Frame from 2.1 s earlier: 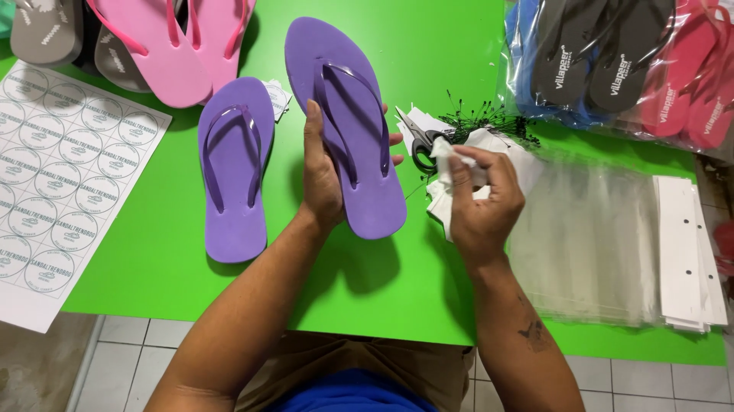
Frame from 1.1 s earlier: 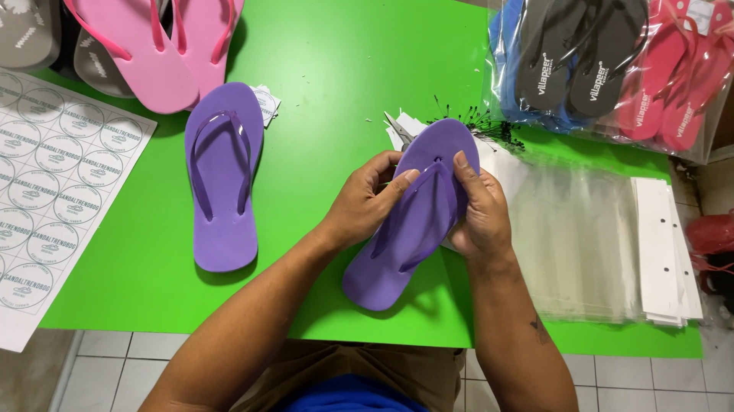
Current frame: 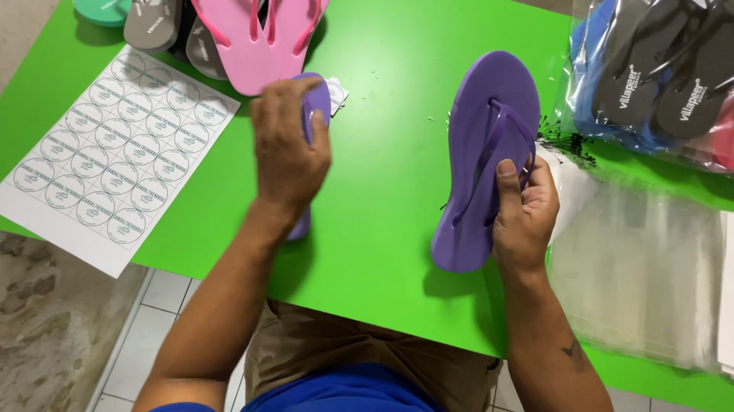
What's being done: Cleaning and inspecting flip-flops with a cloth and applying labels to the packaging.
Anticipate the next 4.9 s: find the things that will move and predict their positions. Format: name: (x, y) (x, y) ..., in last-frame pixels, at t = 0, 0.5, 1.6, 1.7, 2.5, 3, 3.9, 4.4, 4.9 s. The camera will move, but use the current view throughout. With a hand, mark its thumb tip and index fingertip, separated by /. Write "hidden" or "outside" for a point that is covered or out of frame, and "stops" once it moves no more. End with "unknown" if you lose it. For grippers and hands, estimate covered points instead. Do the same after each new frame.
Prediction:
purple flip-flop: (484, 160) (501, 159) (430, 213) (430, 215) (427, 217) (425, 218) (423, 210) stops
purple flip-flop: (312, 143) (291, 162) (364, 216) (365, 216) (365, 213) (368, 212) (361, 202) stops
left hand: (317, 118)/(316, 87) (270, 125)/(260, 137) (366, 204)/(334, 160) (366, 202)/(335, 159) (370, 232)/(379, 125) (372, 232)/(396, 132) (365, 261)/(331, 197) (361, 247)/(333, 190) (364, 249)/(328, 187)
right hand: (507, 161)/(507, 155) (522, 156)/(524, 147) (448, 217)/(463, 192) (451, 221)/(463, 195) (424, 264)/(440, 158) (421, 263)/(428, 149) (415, 306)/(474, 241) (403, 309)/(454, 246) (404, 301)/(453, 238)

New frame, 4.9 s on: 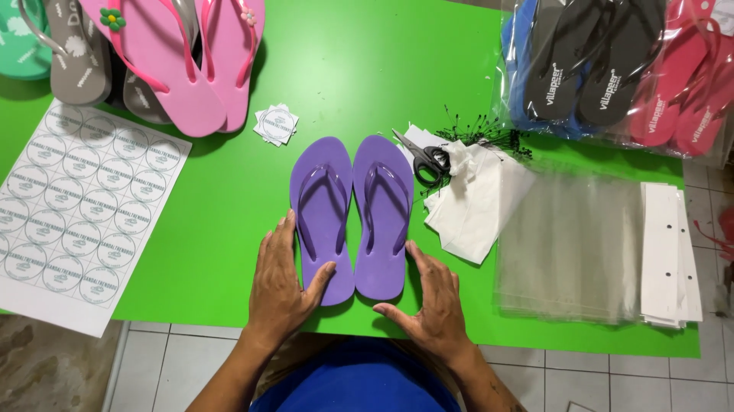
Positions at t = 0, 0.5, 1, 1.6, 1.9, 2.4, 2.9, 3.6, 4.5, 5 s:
thin black tag fastener: hidden hidden hidden hidden hidden hidden hidden (456, 128) (489, 187) (415, 240)
left hand: (333, 268)/(291, 218) (328, 243)/(285, 195) (331, 228)/(300, 181) (337, 227)/(291, 181) (330, 232)/(280, 189) (319, 270)/(279, 227) (313, 270)/(273, 230) (313, 267)/(274, 230) (323, 285)/(319, 268) (376, 264)/(377, 254)
right hand: (376, 308)/(413, 246) (383, 288)/(423, 233) (389, 251)/(414, 219) (389, 251)/(414, 217) (399, 250)/(420, 222) (502, 160)/(500, 156) (456, 130)/(466, 132) (450, 128)/(461, 134) (513, 172)/(509, 173) (438, 226)/(435, 227)

